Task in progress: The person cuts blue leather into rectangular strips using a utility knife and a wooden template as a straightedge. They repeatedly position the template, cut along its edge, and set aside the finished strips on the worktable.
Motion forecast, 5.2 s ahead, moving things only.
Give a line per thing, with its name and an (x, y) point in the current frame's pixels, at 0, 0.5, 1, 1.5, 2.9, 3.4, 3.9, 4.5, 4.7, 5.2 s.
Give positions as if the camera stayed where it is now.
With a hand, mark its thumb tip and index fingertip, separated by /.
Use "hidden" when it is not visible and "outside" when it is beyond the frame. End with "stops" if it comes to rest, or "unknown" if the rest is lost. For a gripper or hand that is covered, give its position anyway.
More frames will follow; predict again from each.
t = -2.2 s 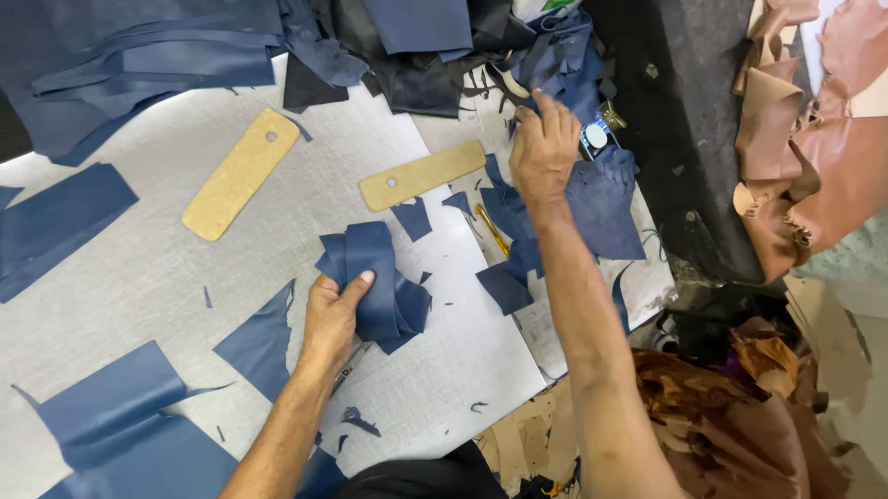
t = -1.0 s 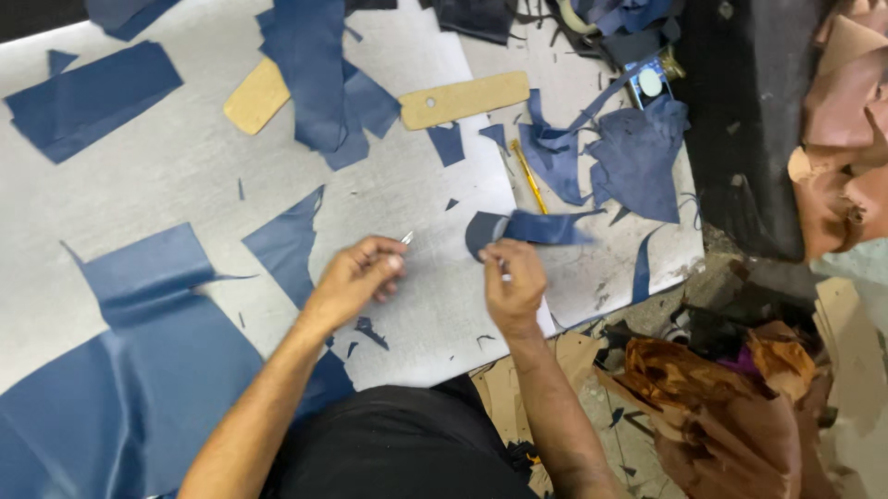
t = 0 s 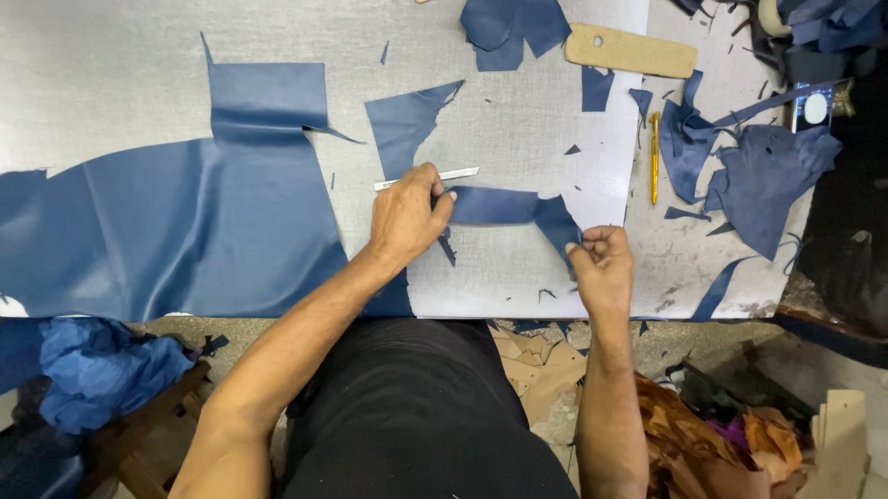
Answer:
silver utility knife: (427, 177) (421, 172) (404, 169) (552, 155) (509, 245) (563, 206) (561, 202) (512, 239) (522, 234) (487, 230)
narrow blue leather piece: (506, 208) (498, 218) (525, 213) (501, 214) (493, 211) (494, 176) (447, 79) outside stops
small blue leather offcut: hidden hidden hidden hidden hidden (570, 184) (570, 184) (570, 184) (570, 184) (444, 241)
triangular blue leather scrap: (408, 125) (408, 125) (408, 125) (408, 125) (408, 125) (408, 125) (408, 125) (395, 140) (402, 136) (449, 162)
left hand: (448, 196)/(434, 196) (418, 192)/(416, 188) (432, 218)/(425, 208) (444, 202)/(429, 200) (496, 194)/(490, 186) (487, 179)/(476, 171) outside (391, 152)/(376, 116) (395, 137)/(379, 118) (420, 198)/(424, 194)
right hand: (573, 244)/(587, 236) (564, 246)/(577, 251) (436, 178)/(423, 163) (581, 152)/(583, 130) (508, 263)/(511, 248) (549, 209)/(562, 204) (558, 196)/(562, 195) (520, 241)/(526, 238) (519, 242)/(532, 238) (466, 226)/(477, 222)

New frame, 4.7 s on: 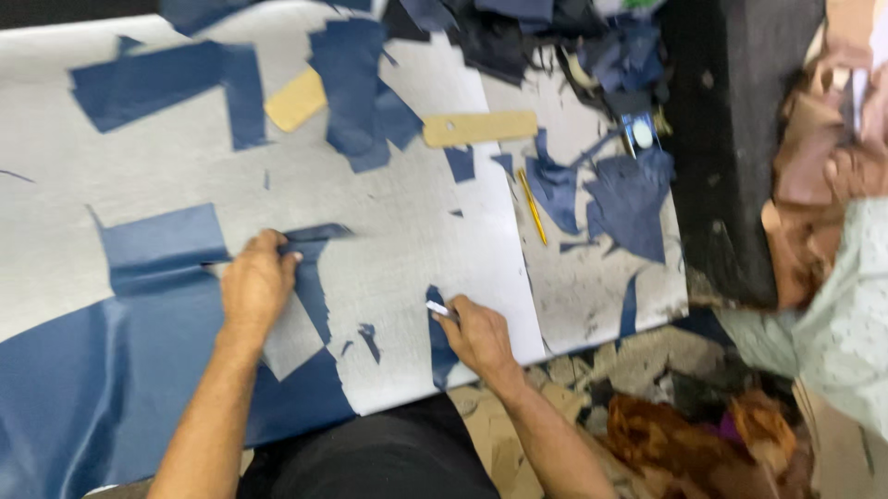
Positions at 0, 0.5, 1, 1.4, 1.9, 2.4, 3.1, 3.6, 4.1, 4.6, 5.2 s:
silver utility knife: (440, 309) (401, 316) (202, 269) (175, 199) (201, 218) (223, 215) (222, 212) (217, 285) (337, 259) (368, 259) (350, 292)
large blue leather sheet: (125, 374) (125, 374) (103, 362) (122, 369) (104, 389) (177, 356) (172, 361) outside (80, 338) (105, 300) (85, 335)
small blue leather offcut: (440, 344) (384, 332) hidden hidden hidden hidden hidden hidden hidden hidden hidden
triangular blue leather scrap: (308, 249) (352, 263) (225, 239) outside stops
left hand: (299, 254)/(280, 241) (338, 301)/(342, 296) (122, 377)/(124, 366) outside outside outside outside outside (10, 174)/outside (63, 403)/outside outside
right hand: (438, 318)/(450, 311) (382, 318)/(391, 312) (226, 274)/(209, 266) (189, 224)/(184, 192) (209, 232)/(209, 208) (228, 226)/(229, 213) (218, 219)/(224, 205) (215, 304)/(221, 301) (318, 272)/(329, 279) (349, 268)/(358, 278) (339, 305)/(363, 312)

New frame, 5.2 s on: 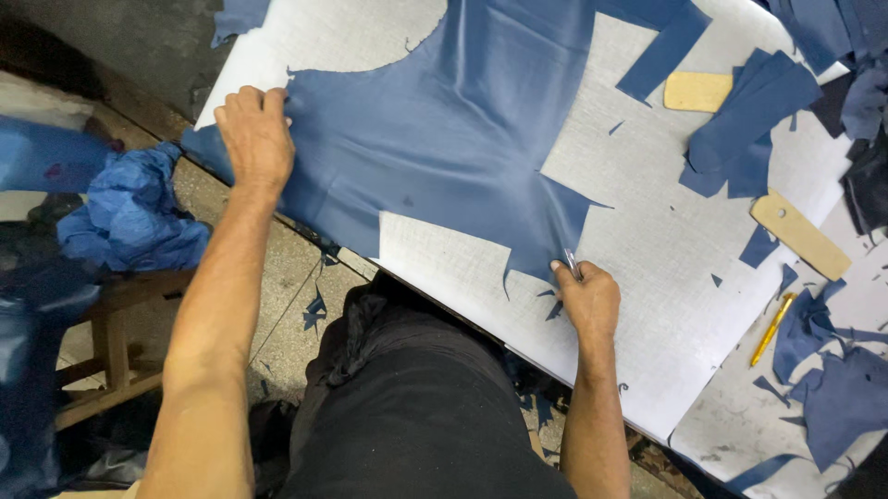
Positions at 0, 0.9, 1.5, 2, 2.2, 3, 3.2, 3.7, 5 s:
silver utility knife: (572, 263) (754, 222) (666, 104) (630, 308) (643, 383) (575, 281) (619, 309) (550, 266) (482, 199)
large blue leather sheet: (444, 139) (464, 103) stops
wooden template with hole: (698, 91) (698, 91) (712, 88) (617, 244) (685, 307) (498, 233) (509, 229) (518, 228) (521, 232)
left hand: (288, 114)/(285, 90) (490, 207)/(491, 148) (448, 172)/(440, 118) (448, 173)/(440, 118) (442, 182)/(433, 116) (447, 242)/(459, 214) (456, 243)/(467, 215) (458, 239)/(460, 213) (510, 308)/(505, 244)
right hand: (556, 265)/(564, 286) (737, 221)/(759, 221) (682, 103)/(706, 80) (656, 306)/(661, 290) (682, 376)/(680, 360) (579, 286)/(587, 271) (613, 299)/(614, 292) (563, 269)/(569, 251) (497, 215)/(490, 196)

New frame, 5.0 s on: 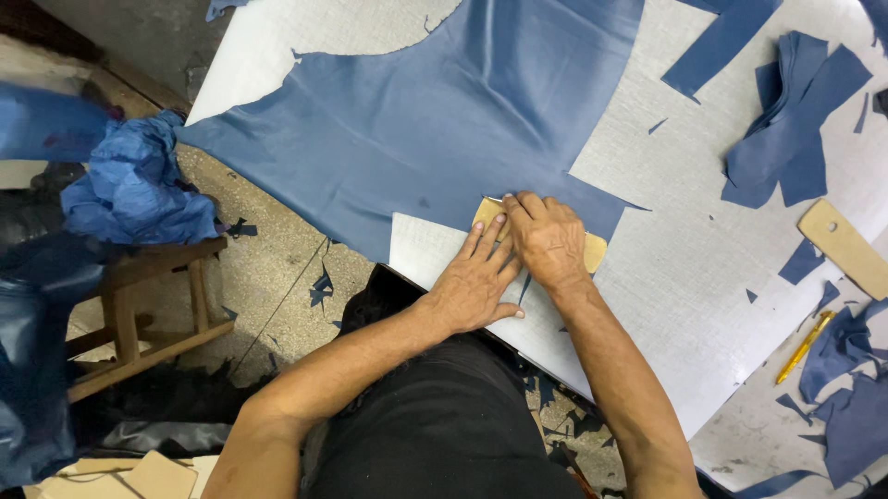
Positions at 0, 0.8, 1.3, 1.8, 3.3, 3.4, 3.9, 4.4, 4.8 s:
silver utility knife: (499, 198) (509, 267) (624, 305) (483, 240) (549, 170) (529, 163) (640, 215) (620, 230) (567, 281)
wooden template with hole: (541, 234) (549, 246) (545, 250) (550, 252) (541, 198) (534, 196) (548, 203) (550, 206) (578, 218)
left hand: (525, 315)/(522, 246) (538, 236)/(557, 238) (535, 236)/(565, 249) (545, 233)/(560, 247) (554, 281)/(551, 214) (552, 280)/(548, 218) (551, 280)/(552, 218) (566, 267)/(601, 218) (564, 221)/(575, 218)
right hand: (515, 216)/(508, 196) (535, 279)/(535, 273) (634, 314)/(634, 311) (478, 236)/(484, 233) (570, 188)/(564, 170) (546, 178)/(540, 158) (647, 228)/(642, 211) (613, 242)/(622, 239) (554, 291)/(562, 287)

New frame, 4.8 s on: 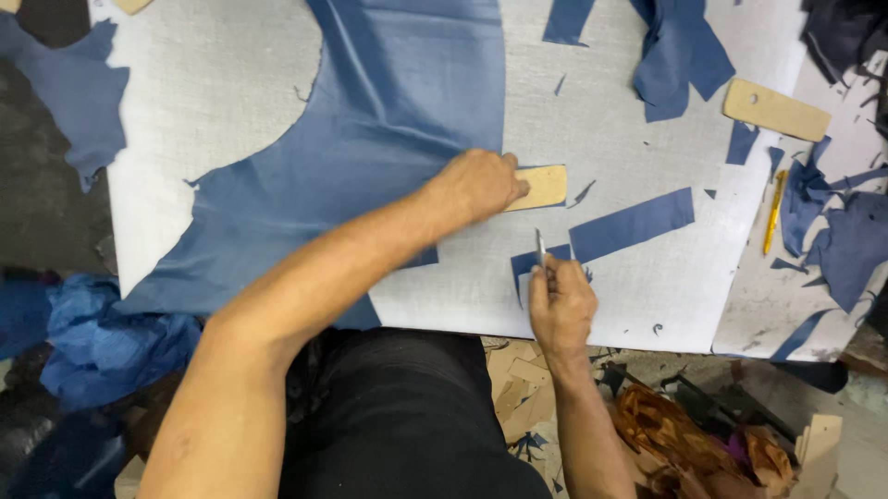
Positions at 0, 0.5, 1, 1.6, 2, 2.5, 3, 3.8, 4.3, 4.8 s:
silver utility knife: (541, 252) (448, 235) (543, 180) (661, 164) outside (445, 69) (560, 106) (272, 82) (407, 94) (578, 109)
large blue leather sheet: (361, 159) (361, 159) (361, 159) (361, 159) (384, 144) (363, 131) (351, 104) (261, 242) (223, 331) (333, 121)
wooden template with hole: (524, 189) (515, 193) (431, 70) (414, 72) (414, 72) (416, 57) (609, 82) stops
rectangular blue leather strip: (631, 225) (631, 225) (631, 225) (635, 205) outside hidden hidden hidden hidden hidden
rectangular blue leather strip: hidden hidden (491, 189) (620, 199) outside hidden hidden hidden hidden hidden
left hand: (514, 198)/(521, 189) (524, 186)/(518, 180) (442, 133)/(457, 103) (599, 186)/(615, 137) (344, 132)/(315, 97) (238, 208)/(185, 188) (269, 258)/(251, 248) (194, 375)/(182, 362) (211, 276)/(195, 249) unknown
right hand: (534, 267)/(540, 260) (449, 242)/(450, 231) (539, 193)/(554, 197) (659, 167)/(666, 161) outside (452, 81)/(447, 28) (546, 120)/(561, 107) (279, 92)/(284, 70) (441, 87)/(456, 79) (559, 128)/(568, 115)

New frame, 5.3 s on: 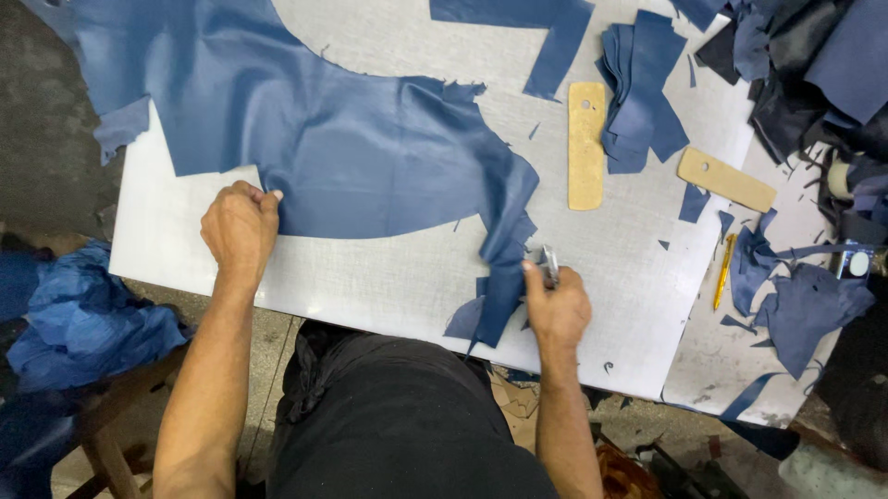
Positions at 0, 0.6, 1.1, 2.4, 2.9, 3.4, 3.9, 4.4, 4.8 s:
silver utility knife: (549, 265) (579, 285) (524, 286) (583, 262) (591, 289) (589, 197) (617, 206) (584, 274) (597, 259)
large blue leather sheet: (333, 146) (269, 257) (263, 237) (275, 267) (300, 254) (291, 261) (282, 259) (299, 255) (299, 255)
wooden template with hole: (586, 146) (586, 146) (586, 146) (586, 146) (586, 146) (590, 145) (602, 160) (535, 216) (532, 217)
left hand: (277, 197)/(255, 202) (239, 324)/(223, 319) (371, 217)/(340, 197) (416, 238)/(399, 201) (460, 228)/(433, 224) (472, 185)/(458, 174) (469, 170)/(459, 159) (477, 185)/(477, 171) (514, 285)/(523, 229)
right hand: (530, 266)/(549, 280) (559, 281)/(568, 283) (509, 290)/(523, 299) (563, 268)/(578, 271) (567, 284)/(578, 277) (572, 209)/(604, 192) (601, 218)/(615, 199) (571, 260)/(587, 245) (583, 259)/(588, 268)

